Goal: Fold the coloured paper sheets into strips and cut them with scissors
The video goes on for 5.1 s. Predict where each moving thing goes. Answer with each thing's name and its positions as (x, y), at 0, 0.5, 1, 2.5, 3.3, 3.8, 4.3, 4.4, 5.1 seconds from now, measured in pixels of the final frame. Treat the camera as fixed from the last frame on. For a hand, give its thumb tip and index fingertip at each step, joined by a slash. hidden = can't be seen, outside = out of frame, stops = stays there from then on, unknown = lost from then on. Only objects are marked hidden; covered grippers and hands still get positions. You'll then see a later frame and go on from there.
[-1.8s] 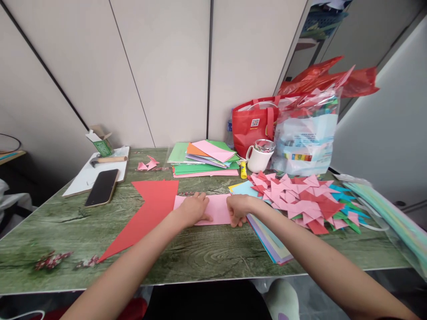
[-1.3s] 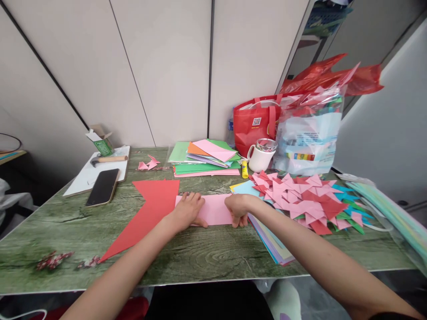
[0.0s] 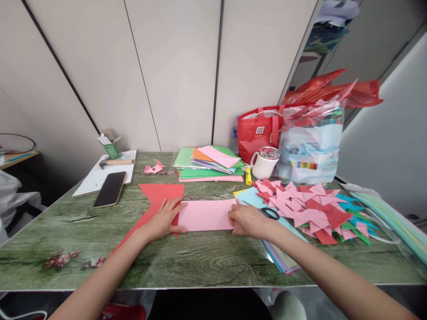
folded pink paper sheet: (207, 215) (208, 211) (225, 137) (220, 158) stops
red paper sheet: (165, 195) (165, 195) (164, 193) (178, 203) (201, 206) (205, 198) (205, 204) (205, 203) (195, 194)
left hand: (185, 231)/(187, 205) (181, 218)/(182, 197) (174, 210)/(178, 202) (153, 202)/(145, 190) (196, 241)/(202, 227) (193, 219)/(206, 221) (204, 220)/(199, 209) (204, 217)/(198, 207) (193, 180)/(190, 182)
right hand: (238, 232)/(232, 225) (226, 224)/(218, 227) (243, 146)/(236, 141) (213, 204)/(201, 204) (234, 204)/(225, 205) (234, 200)/(228, 203) (228, 201)/(222, 201) (226, 201)/(223, 197) (208, 256)/(195, 221)

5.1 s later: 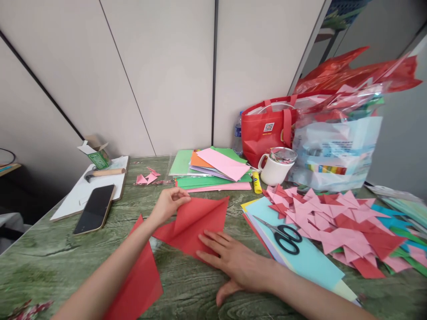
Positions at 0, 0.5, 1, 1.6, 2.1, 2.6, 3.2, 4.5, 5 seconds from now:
red paper sheet: (195, 224) (193, 235) (196, 237) (218, 270) (208, 256) (208, 244) (206, 237) (211, 223) (210, 227)
red paper sheet: (135, 280) (135, 280) (103, 294) (130, 236) stops
left hand: (193, 198)/(188, 199) (179, 194)/(182, 196) (156, 250)/(152, 230) (187, 296)/(206, 275) outside/(212, 261) (185, 308)/(205, 258) (179, 282)/(191, 255) (191, 248)/(211, 239) (196, 245)/(207, 238)
right hand: (217, 307)/(197, 253) (214, 301)/(207, 268) (214, 301)/(203, 257) outside/(207, 279) outside/(204, 264) outside/(200, 249) (232, 253)/(240, 263) (224, 215)/(222, 214) (224, 218)/(219, 216)

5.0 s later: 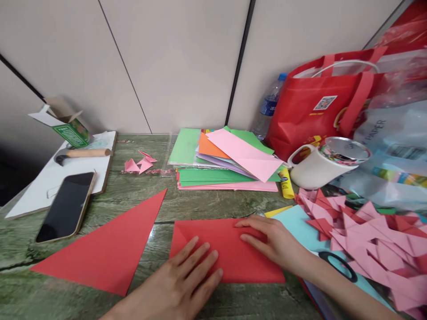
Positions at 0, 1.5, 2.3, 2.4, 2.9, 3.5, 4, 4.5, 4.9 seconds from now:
red paper sheet: (225, 251) (225, 249) (225, 248) (225, 248) (224, 247) (223, 244) stops
left hand: (207, 291)/(223, 274) (197, 260)/(205, 245) (199, 262)/(205, 244) (199, 262)/(205, 244) (199, 259)/(205, 244) (198, 258)/(210, 238) stops
right hand: (243, 235)/(235, 229) (241, 226)/(236, 224) (240, 225)/(236, 223) (240, 225)/(237, 223) (240, 224)/(241, 222) (252, 219)/(250, 218) (253, 217)/(250, 218) (253, 217)/(256, 216) (253, 217)/(256, 215)

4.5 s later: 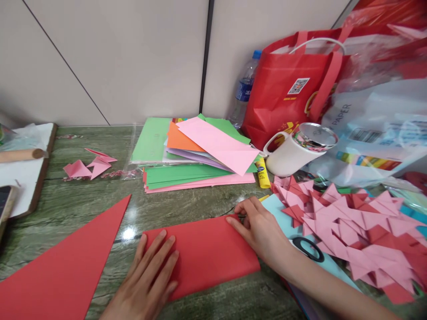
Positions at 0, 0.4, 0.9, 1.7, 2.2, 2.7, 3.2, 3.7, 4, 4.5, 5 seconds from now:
red paper sheet: (199, 253) (199, 253) (201, 256) (201, 258) (204, 254) (202, 259) (197, 261) (201, 266) (201, 264) (196, 272) (197, 272)
left hand: (170, 285)/(182, 254) (168, 281)/(183, 253) (172, 283)/(183, 253) (171, 280)/(180, 254) (181, 271)/(180, 250) (191, 270)/(196, 243) (192, 287)/(195, 246) (199, 293)/(200, 242) (210, 286)/(206, 238) (163, 313)/(179, 269) (174, 297)/(189, 264)
right hand: (232, 217)/(235, 215) (232, 217)/(235, 214) (232, 217)/(233, 218) (230, 219)/(234, 223) (231, 218)/(232, 221) (219, 245)/(214, 244) (201, 303)/(208, 303) (256, 294)/(250, 296) (267, 292)/(261, 292) (265, 290)/(258, 288) outside/(227, 295)

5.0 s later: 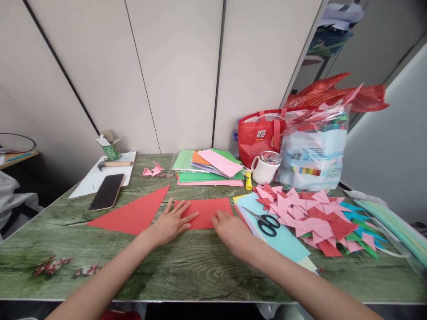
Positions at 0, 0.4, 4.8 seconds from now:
red paper sheet: (202, 213) (201, 214) (219, 156)
red paper sheet: (133, 215) (133, 215) (197, 226)
left hand: (189, 226)/(198, 215) (173, 223)/(184, 211) (183, 196)/(179, 202)

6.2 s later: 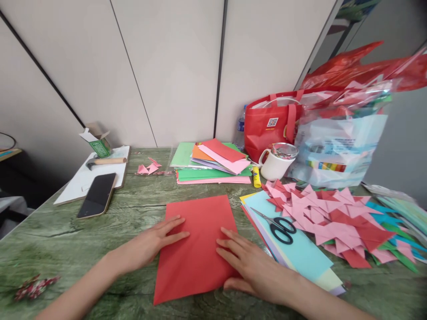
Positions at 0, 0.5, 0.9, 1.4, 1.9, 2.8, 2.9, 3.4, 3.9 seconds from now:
red paper sheet: (197, 245) (199, 238) (201, 233) (200, 219) (203, 217) (212, 225) stops
left hand: (160, 242)/(190, 235) (172, 234)/(196, 226) (175, 232)/(192, 234) (156, 194)/(169, 192) (200, 251)/(210, 230) (197, 248)/(216, 234) (200, 249)/(215, 233) (197, 241)/(207, 225) (193, 240)/(204, 227)
right hand: (224, 291)/(215, 252) (222, 278)/(220, 249) (223, 266)/(225, 248) (217, 214)/(218, 216) (213, 209)/(215, 210) (235, 215)/(228, 208) (234, 214)/(230, 212) (231, 219)/(229, 212) (230, 220)/(230, 219)

